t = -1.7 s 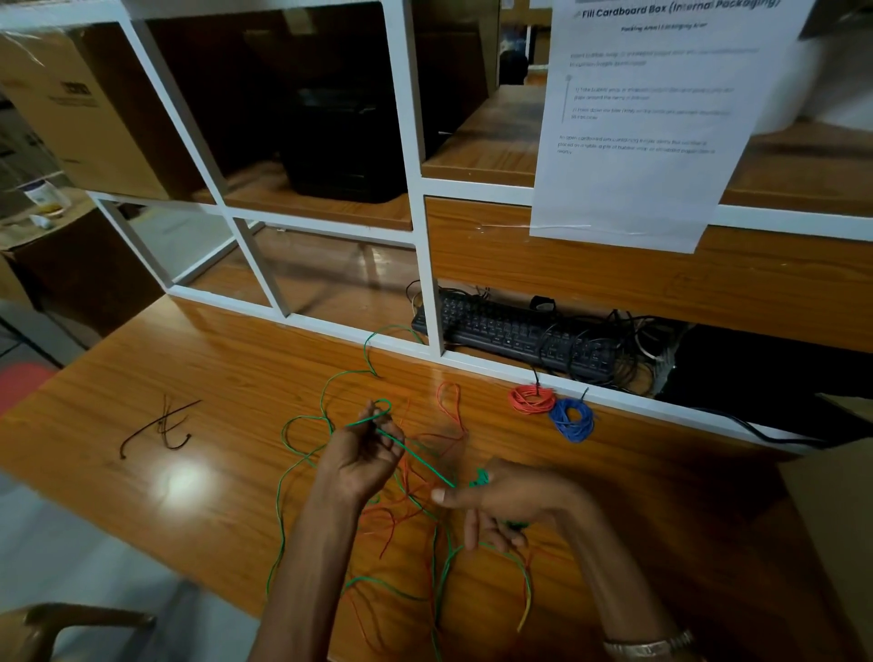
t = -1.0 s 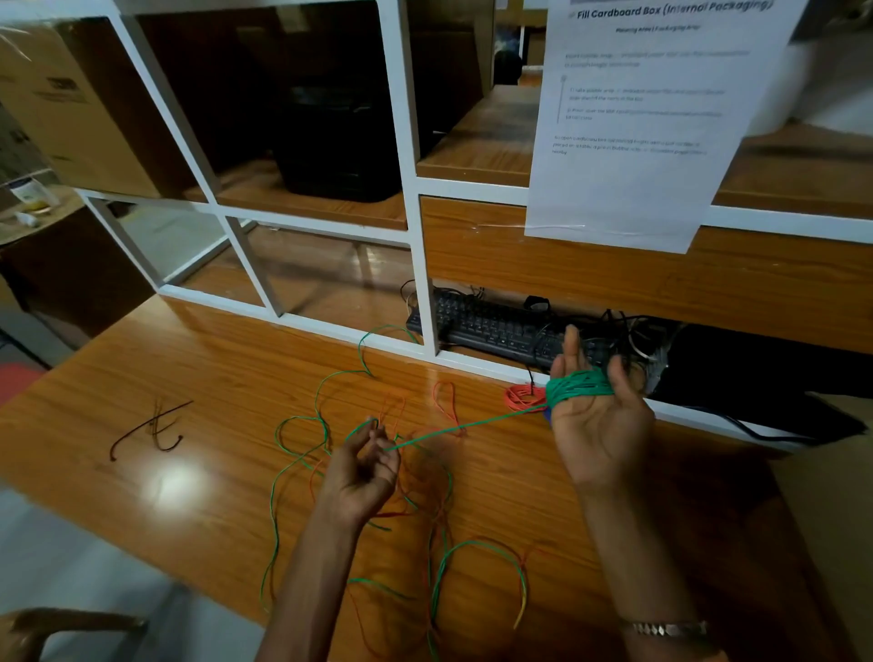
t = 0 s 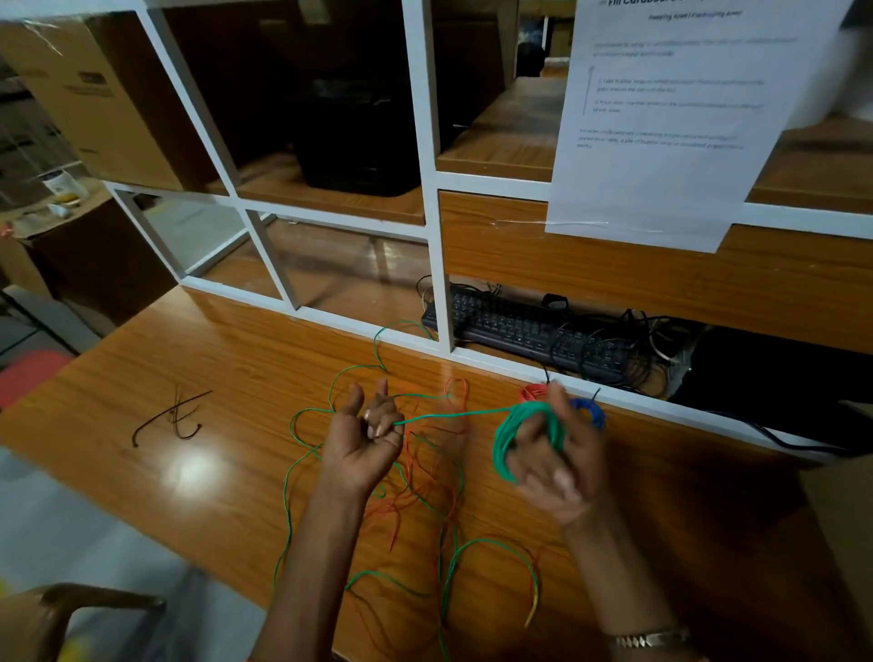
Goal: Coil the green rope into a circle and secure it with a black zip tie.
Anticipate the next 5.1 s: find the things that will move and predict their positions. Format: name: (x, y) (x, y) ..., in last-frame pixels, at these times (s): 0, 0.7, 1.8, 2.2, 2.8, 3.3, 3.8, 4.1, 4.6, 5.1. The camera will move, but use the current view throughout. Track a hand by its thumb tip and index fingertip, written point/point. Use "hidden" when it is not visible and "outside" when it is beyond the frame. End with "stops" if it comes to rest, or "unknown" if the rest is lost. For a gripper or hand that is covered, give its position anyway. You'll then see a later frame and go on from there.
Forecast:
green rope: (525, 440) (474, 460) (497, 459) (484, 479) (488, 454) (465, 449) (370, 443) (324, 447) (205, 438) (131, 456)
left hand: (369, 389)/(392, 381) (391, 368)/(417, 350) (510, 459)/(484, 443) (503, 470)/(502, 445) (501, 449)/(502, 425) (467, 420)/(467, 416) (351, 427)/(365, 425) (309, 427)/(331, 422) (193, 423)/(213, 408) (113, 450)/(127, 439)
right hand: (527, 388)/(486, 432) (430, 475)/(453, 499) (489, 394)/(450, 429) (477, 397)/(431, 483) (489, 382)/(472, 432) (474, 405)/(470, 419) (357, 449)/(364, 407) (333, 418)/(321, 414) (210, 403)/(205, 399) (124, 416)/(130, 437)

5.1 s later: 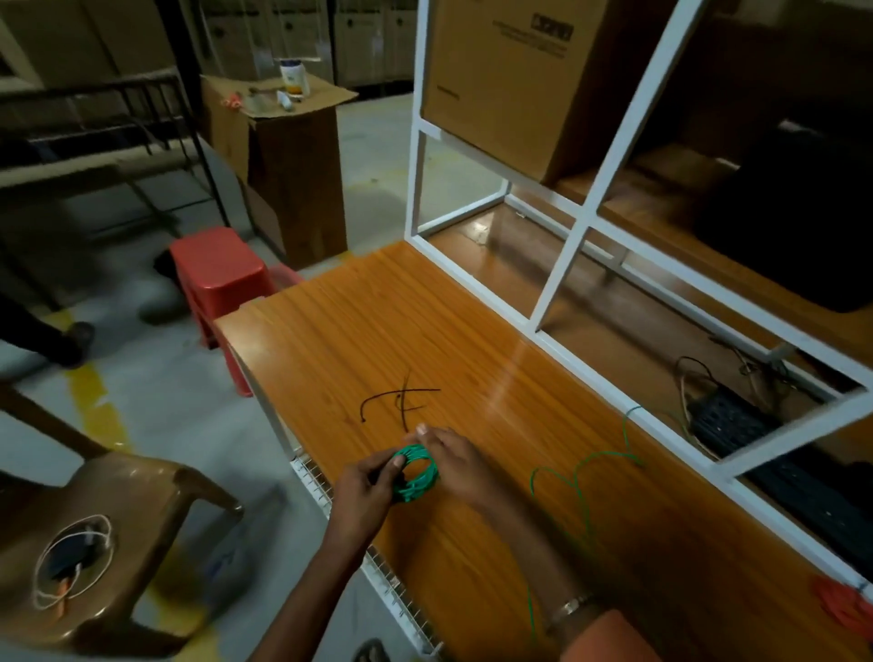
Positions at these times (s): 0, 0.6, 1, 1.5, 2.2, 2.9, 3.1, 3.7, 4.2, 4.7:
green rope: (413, 472) (343, 431) (377, 415) (431, 425) (540, 430) (568, 436) (576, 437) (576, 448) (571, 470) (576, 477)
short black zip tie: (405, 407) (402, 403) (442, 383) (496, 414) (567, 424) (581, 435) (583, 434) (584, 446) (577, 439) (580, 447)
pair of long black zip ties: (398, 392) (388, 394) (425, 388) (441, 388) stops
left hand: (398, 457)/(407, 446) (327, 421)/(335, 412) (362, 402)/(370, 395) (415, 412)/(423, 406) (525, 413)/(530, 406) (549, 424)/(557, 410) (562, 427)/(569, 412) (562, 431)/(568, 420) (563, 455)/(571, 442) (573, 461)/(579, 445)
right hand: (424, 427)/(410, 444) (398, 394)/(404, 395) (438, 372)/(439, 380) (504, 409)/(501, 406) (579, 426)/(572, 422) (595, 431)/(587, 437) (597, 428)/(594, 434) (584, 449)/(610, 441) (583, 466)/(602, 434) (586, 478)/(592, 453)

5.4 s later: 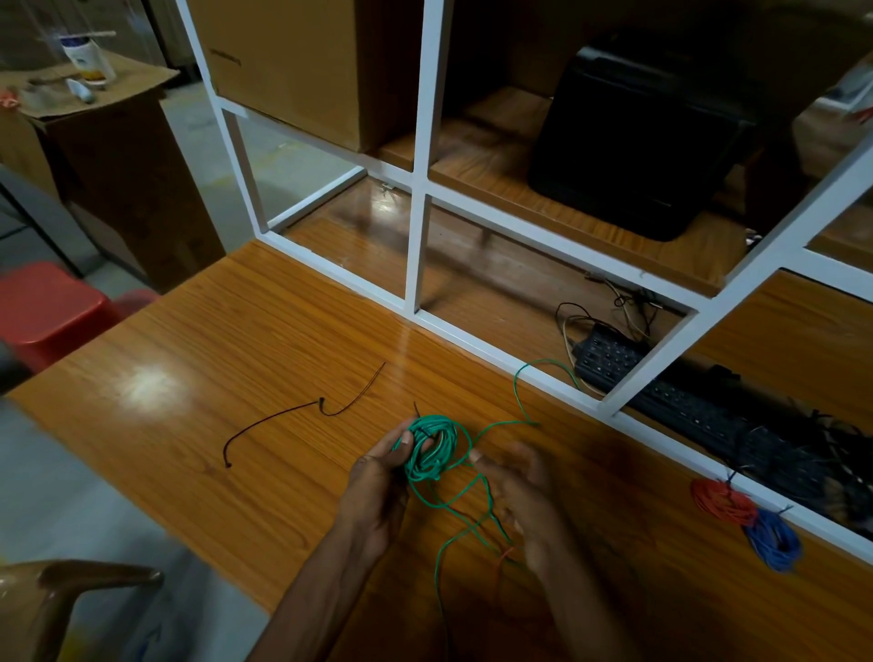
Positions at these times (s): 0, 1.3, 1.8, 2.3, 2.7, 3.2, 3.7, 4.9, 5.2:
green rope: (435, 448) (467, 461) (456, 462) (466, 471) (466, 480) (457, 458) (448, 444) (456, 446) (458, 450)
short black zip tie: (420, 416) (459, 425) (443, 425) (464, 430) (469, 433) (447, 424) (432, 411) (448, 413) (452, 419)
left hand: (414, 438)/(423, 422) (453, 447)/(460, 434) (444, 451)/(446, 436) (459, 456)/(461, 437) (459, 453)/(469, 439) (441, 439)/(446, 429) (429, 427)/(431, 415) (442, 434)/(444, 416) (450, 442)/(451, 424)
right hand: (466, 453)/(495, 444) (502, 423)/(503, 410) (484, 438)/(466, 425) (484, 443)/(481, 423) (478, 447)/(455, 445) (462, 491)/(481, 468) (488, 470)/(487, 459) (462, 447)/(464, 447) (466, 450)/(469, 452)

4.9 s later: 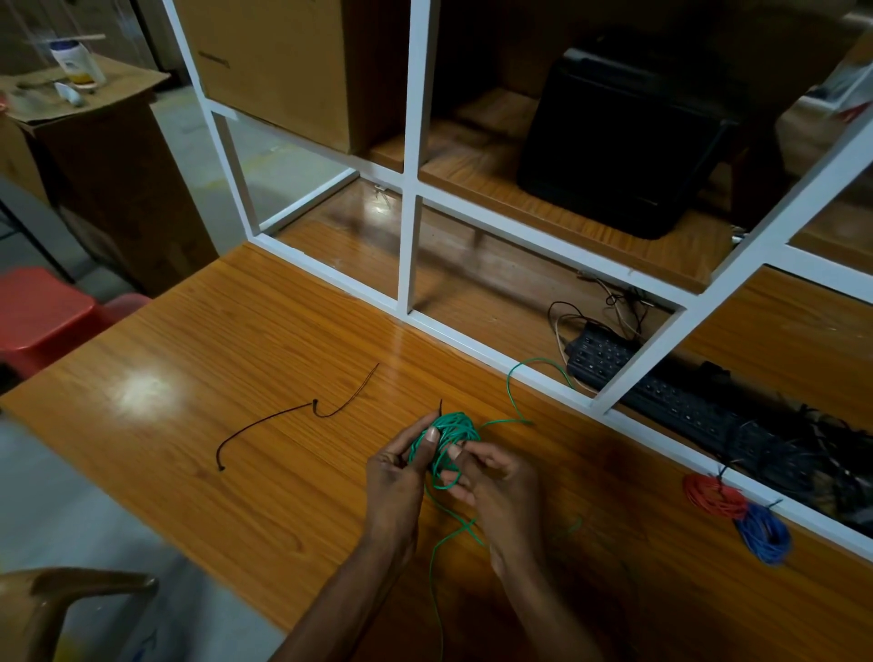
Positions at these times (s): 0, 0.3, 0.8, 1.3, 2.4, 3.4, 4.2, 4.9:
green rope: (449, 445) (451, 448) (471, 457) (469, 454) (443, 454) (441, 465) (428, 484) (431, 474)
short black zip tie: (441, 412) (444, 418) (464, 433) (485, 449) (458, 420) (458, 441) (455, 471) (453, 461)
left hand: (435, 433)/(436, 416) (443, 441)/(444, 423) (458, 452)/(462, 435) (474, 463)/(466, 435) (447, 445)/(443, 425) (445, 457)/(447, 434) (437, 478)/(444, 457) (441, 470)/(445, 441)
right hand: (454, 445)/(456, 446) (459, 449)/(462, 451) (482, 458)/(486, 458) (487, 454)/(491, 450) (468, 424)/(464, 410) (462, 446)/(481, 427) (457, 478)/(472, 458) (454, 467)/(463, 452)

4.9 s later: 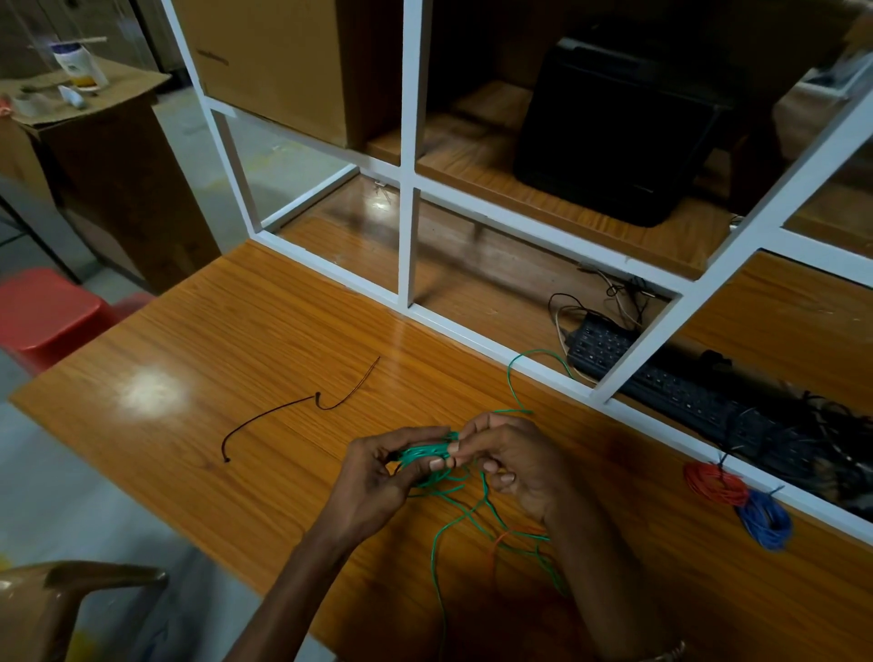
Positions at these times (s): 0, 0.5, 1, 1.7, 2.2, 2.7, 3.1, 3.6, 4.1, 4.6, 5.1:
green rope: (430, 460) (430, 473) (434, 479) (449, 483) (447, 473) (448, 488) (491, 491) (535, 500) (535, 503) (544, 492) (550, 495)
short black zip tie: (452, 448) (452, 459) (453, 462) (461, 464) (457, 449) (462, 467) (501, 463) (539, 463) (538, 467) (542, 447) (551, 448)
left hand: (439, 457)/(444, 428) (445, 470)/(441, 439) (446, 474)/(441, 448) (453, 476)/(439, 454) (451, 465)/(441, 444) (453, 480)/(441, 454) (490, 479)/(488, 458) (532, 484)/(529, 464) (526, 478)/(528, 459) (536, 471)/(538, 454) (542, 470)/(543, 459)
right hand: (453, 453)/(461, 439) (459, 469)/(456, 451) (452, 464)/(451, 456) (465, 462)/(464, 454) (462, 445)/(464, 438) (466, 462)/(469, 456) (503, 454)/(507, 449) (542, 440)/(547, 438) (541, 454)/(537, 437) (544, 422)/(550, 428) (550, 421)/(556, 425)

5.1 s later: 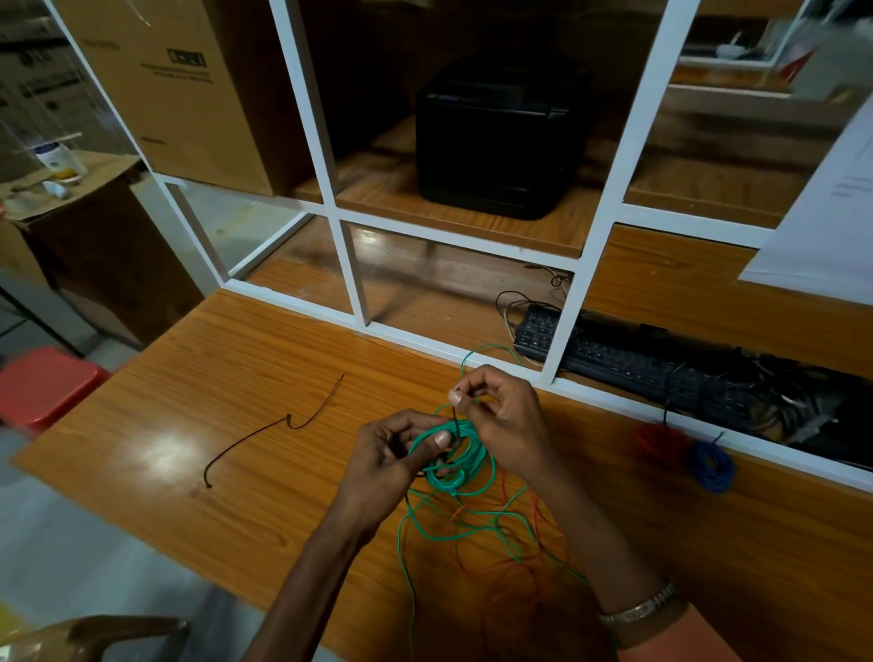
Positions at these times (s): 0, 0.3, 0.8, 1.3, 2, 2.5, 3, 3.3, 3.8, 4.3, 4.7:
green rope: (454, 456) (449, 437) (429, 406) (470, 419) (467, 425) (475, 435) (487, 446) (471, 486) (545, 495) (702, 506) (692, 491)
short black zip tie: (454, 418) (435, 405) (399, 384) (449, 397) (451, 406) (460, 418) (462, 423) (451, 444) (537, 457) (699, 477) (689, 468)
left hand: (443, 435)/(448, 427) (433, 425)/(438, 415) (405, 402)/(406, 394) (449, 420)/(449, 403) (453, 423)/(448, 412) (464, 436)/(458, 420) (469, 443)/(469, 434) (441, 467)/(443, 455) (512, 490)/(511, 478) (713, 538)/(710, 521) (711, 540)/(660, 493)
right hand: (451, 395)/(456, 398) (467, 394)/(465, 388) (465, 448)/(459, 450) (522, 416)/(497, 372) (498, 417)/(481, 389) (491, 414)/(495, 399) (477, 434)/(465, 424) (471, 471)/(467, 458) (554, 498)/(555, 479) (709, 506)/(705, 501) (707, 507)/(710, 491)

